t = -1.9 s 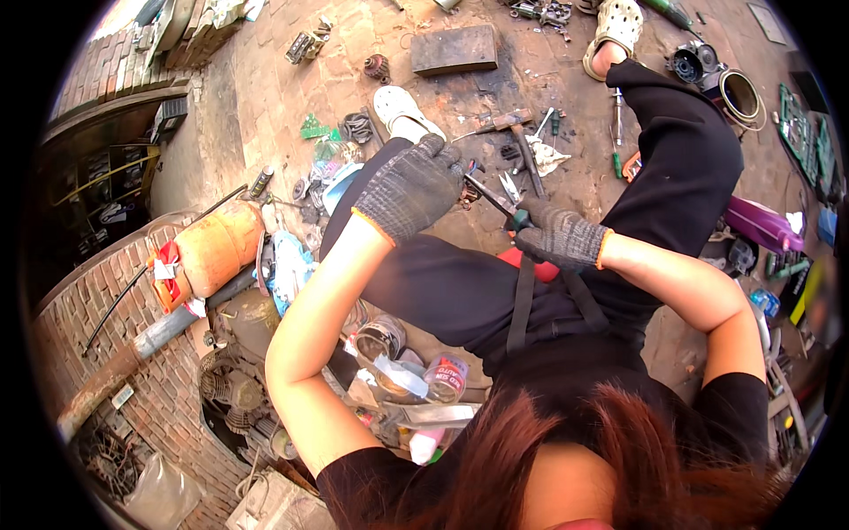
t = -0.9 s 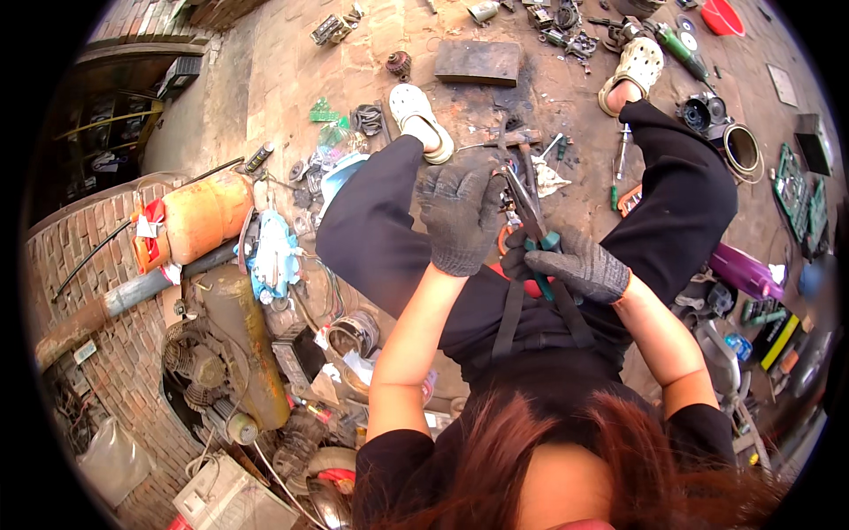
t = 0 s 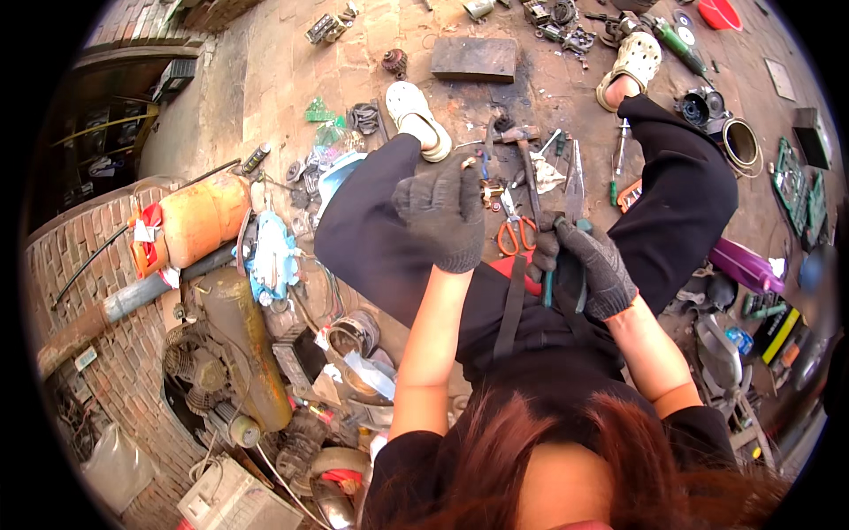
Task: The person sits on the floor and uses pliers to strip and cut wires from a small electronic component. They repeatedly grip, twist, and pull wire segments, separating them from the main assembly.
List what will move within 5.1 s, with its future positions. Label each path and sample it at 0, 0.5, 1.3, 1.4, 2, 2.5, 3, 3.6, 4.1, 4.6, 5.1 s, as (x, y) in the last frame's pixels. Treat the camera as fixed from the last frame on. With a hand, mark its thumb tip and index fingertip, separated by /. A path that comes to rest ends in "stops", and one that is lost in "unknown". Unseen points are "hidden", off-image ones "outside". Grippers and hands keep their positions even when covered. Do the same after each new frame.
teal-handled long-nose pliers: (572, 223) (548, 234) (558, 211) (578, 202) (569, 236) (566, 238) (561, 239) (561, 242) (577, 215) (571, 178) (500, 308)
black-sleeved wire harness: (487, 152) (508, 158) (524, 188) (524, 191) (504, 140) (528, 153) (511, 154) (513, 155) (526, 187) (512, 148) (531, 168)
left hand: (466, 168)/(463, 159) (497, 176)/(493, 160) (511, 180)/(515, 189) (508, 179)/(515, 185) (514, 186)/(506, 169) (516, 188)/(509, 169) (512, 187)/(505, 171) (518, 190)/(511, 183) (504, 184)/(513, 186) (508, 192)/(507, 169) (536, 194)/(528, 175)
right hand: (563, 227)/(539, 222) (538, 257)/(527, 239) (541, 216)/(545, 195) (552, 205)/(557, 180) (564, 268)/(546, 235) (560, 262)/(551, 246) (557, 263)/(543, 258) (542, 260)/(541, 245) (560, 229)/(546, 209) (559, 201)/(557, 187) (519, 234)/(504, 210)

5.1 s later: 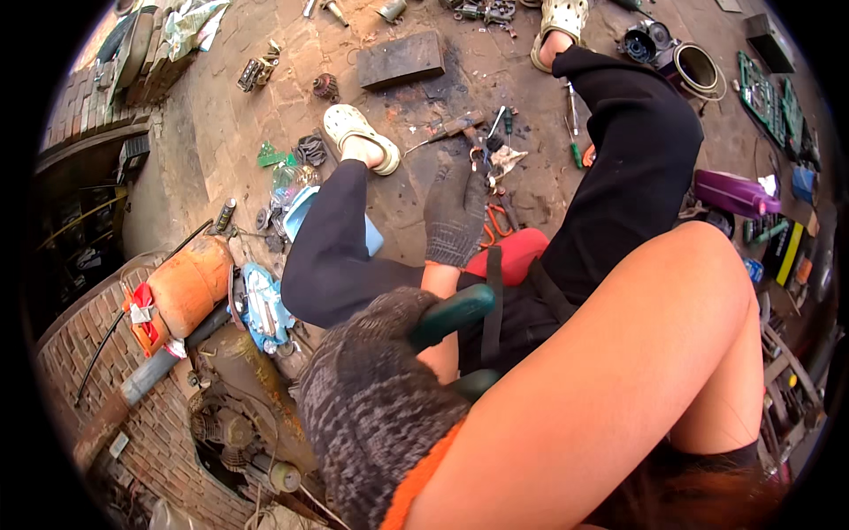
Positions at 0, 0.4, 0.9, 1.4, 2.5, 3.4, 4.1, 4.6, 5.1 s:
teal-handled long-nose pliers: (451, 318) (510, 330) (530, 330) (554, 200) (532, 144) (527, 165) (523, 167) (506, 180) (517, 180)
black-sleeved wire harness: (478, 154) (486, 152) (487, 156) (477, 174) (474, 164) (461, 175) (455, 176) (448, 179) (405, 211)
bunch of copper wire ends and terminals: hidden hidden hidden hidden hidden hidden (438, 156) (434, 199) (395, 144)
left hand: (488, 179)/(477, 161) (476, 181)/(484, 150) (480, 182)/(486, 156) (473, 187)/(472, 173) (419, 205)/(449, 199) (466, 243)/(464, 224) (440, 186)/(448, 173) (440, 209)/(431, 189) (395, 161)/(399, 146)
right hand: (454, 236)/(436, 212) (447, 281)/(418, 253) (450, 315)/(413, 280) (553, 228)/(541, 199) (502, 168)/(500, 152) (510, 157)/(500, 165) (504, 174)/(494, 175) (493, 183)/(484, 184) (527, 207)/(512, 171)

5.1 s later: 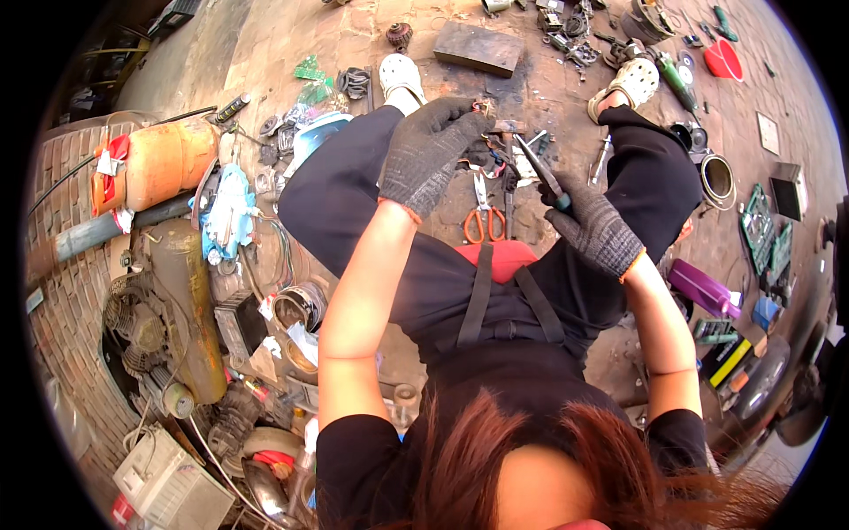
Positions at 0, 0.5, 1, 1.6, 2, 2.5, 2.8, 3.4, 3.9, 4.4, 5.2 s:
teal-handled long-nose pliers: (553, 188) (538, 179) (550, 191) (540, 198) (527, 207) (520, 220) (519, 225) (538, 210) (521, 209) (533, 204) (533, 203)
black-sleeved wire harness: (491, 156) (491, 156) (515, 116) (519, 129) (499, 135) (495, 146) (497, 144) (510, 137) (484, 109) (479, 118) (501, 138)
bunch of copper wire ends and terminals: (483, 107) (485, 122) (503, 122) hidden hidden hidden hidden hidden hidden hidden (471, 137)
left hand: (480, 119)/(480, 111) (470, 109)/(471, 106) (499, 150)/(488, 130) (483, 133)/(488, 135) (463, 121)/(472, 133) (452, 120)/(472, 137) (452, 124)/(469, 141) (502, 144)/(492, 141) (430, 106)/(448, 112) (439, 119)/(451, 126) (490, 150)/(471, 139)
right hand: (553, 214)/(552, 179) (553, 204)/(551, 175) (535, 215)/(538, 194) (526, 221)/(531, 193) (516, 225)/(526, 201) (508, 246)/(499, 221) (509, 250)/(501, 235) (531, 228)/(539, 195) (504, 227)/(497, 214) (520, 222)/(512, 204) (514, 223)/(517, 193)

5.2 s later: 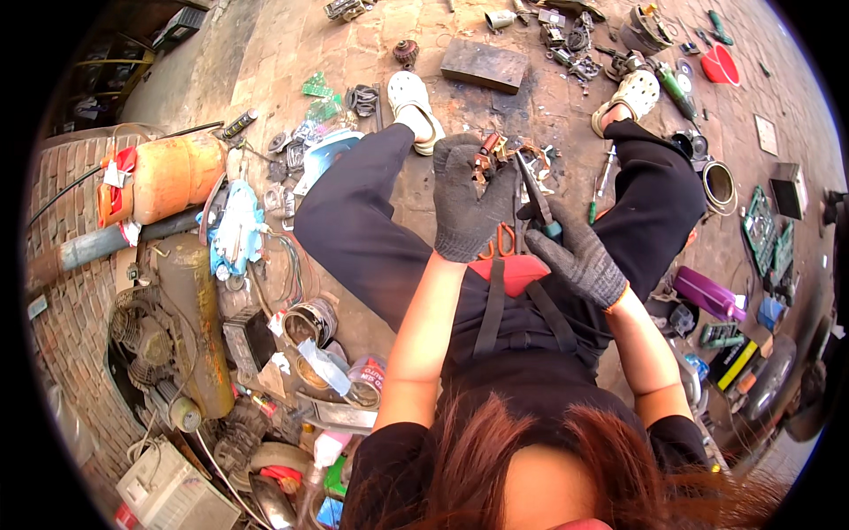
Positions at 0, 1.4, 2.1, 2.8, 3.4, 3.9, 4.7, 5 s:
teal-handled long-nose pliers: (545, 219) (540, 189) (497, 143) (527, 162) (522, 181) (525, 189) (504, 178) (521, 188)
black-sleeved wire harness: (520, 159) (487, 173) (487, 173) (487, 173) (487, 173) (487, 173) (471, 162) (476, 169)
bunch of copper wire ends and terminals: (486, 156) (487, 121) (457, 114) (463, 112) (470, 111) (487, 119) (457, 145) (473, 135)
left hand: (504, 169)/(486, 159) (487, 139)/(475, 138) (459, 120)/(464, 135) (467, 119)/(476, 130) (479, 123)/(479, 128) (490, 134)/(486, 140) (472, 151)/(469, 154) (495, 154)/(496, 144)
right hand: (529, 239)/(529, 209) (531, 202)/(537, 177) (514, 158)/(519, 143) (516, 168)/(502, 163) (511, 206)/(513, 179) (517, 210)/(519, 194) (507, 198)/(516, 184) (518, 208)/(524, 192)

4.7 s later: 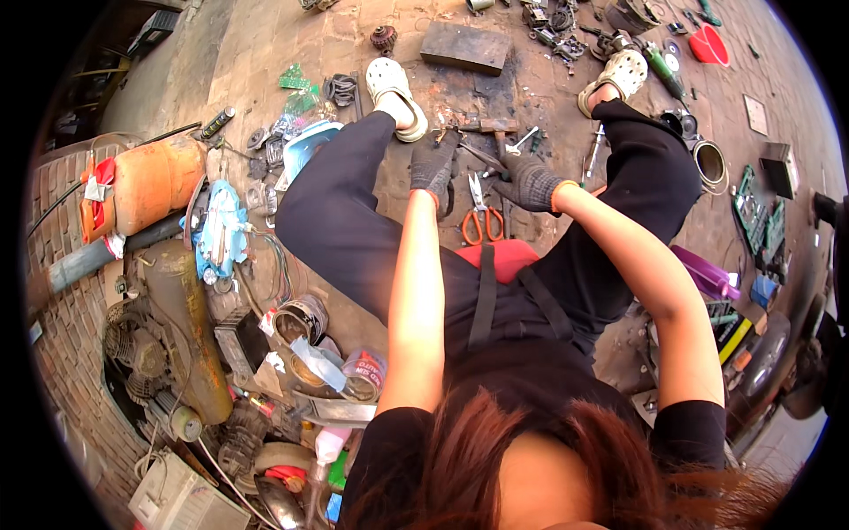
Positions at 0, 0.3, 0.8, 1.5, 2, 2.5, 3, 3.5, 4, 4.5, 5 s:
teal-handled long-nose pliers: (491, 162) (509, 172) (497, 149) (518, 172) (517, 162) (516, 162) (515, 184) (519, 199) (518, 194) (508, 190) (505, 168)
black-sleeved wire harness: (458, 148) (465, 159) (483, 132) (486, 138) (488, 148) (486, 151) (496, 130) (502, 127) (499, 135) (490, 147) (506, 148)
bunch of copper wire ends and terminals: (440, 130) (458, 119) (481, 107) (456, 94) (463, 98) (466, 99) (467, 93) (465, 97) (475, 100) (471, 109) (473, 111)
left hand: (456, 135)/(454, 138) (481, 138)/(482, 128) (480, 115)/(471, 117) (478, 92)/(492, 92) (489, 100)/(492, 104) (488, 103)/(491, 106) (494, 105)/(508, 105) (493, 98)/(511, 108) (497, 104)/(508, 111) (491, 111)/(500, 120) (490, 111)/(498, 115)
right hand: (495, 182)/(503, 168) (507, 194)/(512, 176) (495, 174)/(509, 162) (518, 199)/(503, 179) (509, 186)/(512, 165) (509, 186)/(510, 160) (522, 187)/(510, 193) (517, 208)/(489, 199) (513, 218)/(493, 194) (504, 211)/(492, 196) (501, 204)/(497, 197)

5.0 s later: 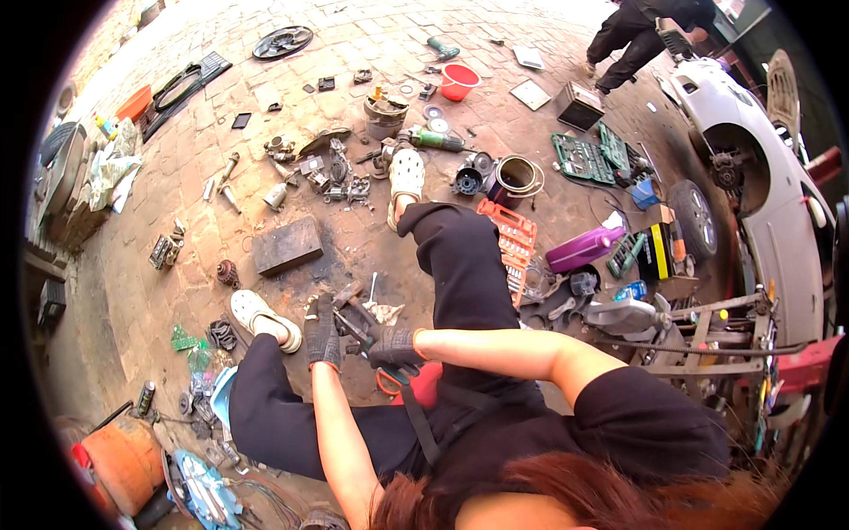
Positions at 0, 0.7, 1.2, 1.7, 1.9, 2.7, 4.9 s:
teal-handled long-nose pliers: (358, 334) (374, 342) (379, 347) (370, 340) (371, 338) (377, 361) (368, 347)
black-sleeved wire harness: (350, 318) (347, 324) (343, 314) (333, 313) (333, 313) (329, 316) (314, 315)
left hand: (323, 297)/(332, 294) (322, 294)/(338, 290) (325, 295)/(335, 302) (297, 296)/(335, 301) (300, 296)/(336, 302) (304, 307)/(321, 308) (272, 304)/(310, 297)
right hand: (373, 361)/(370, 357) (389, 364)/(374, 354) (381, 368)/(376, 356) (388, 354)/(377, 331) (387, 349)/(375, 327) (401, 377)/(386, 372) (385, 364)/(375, 342)

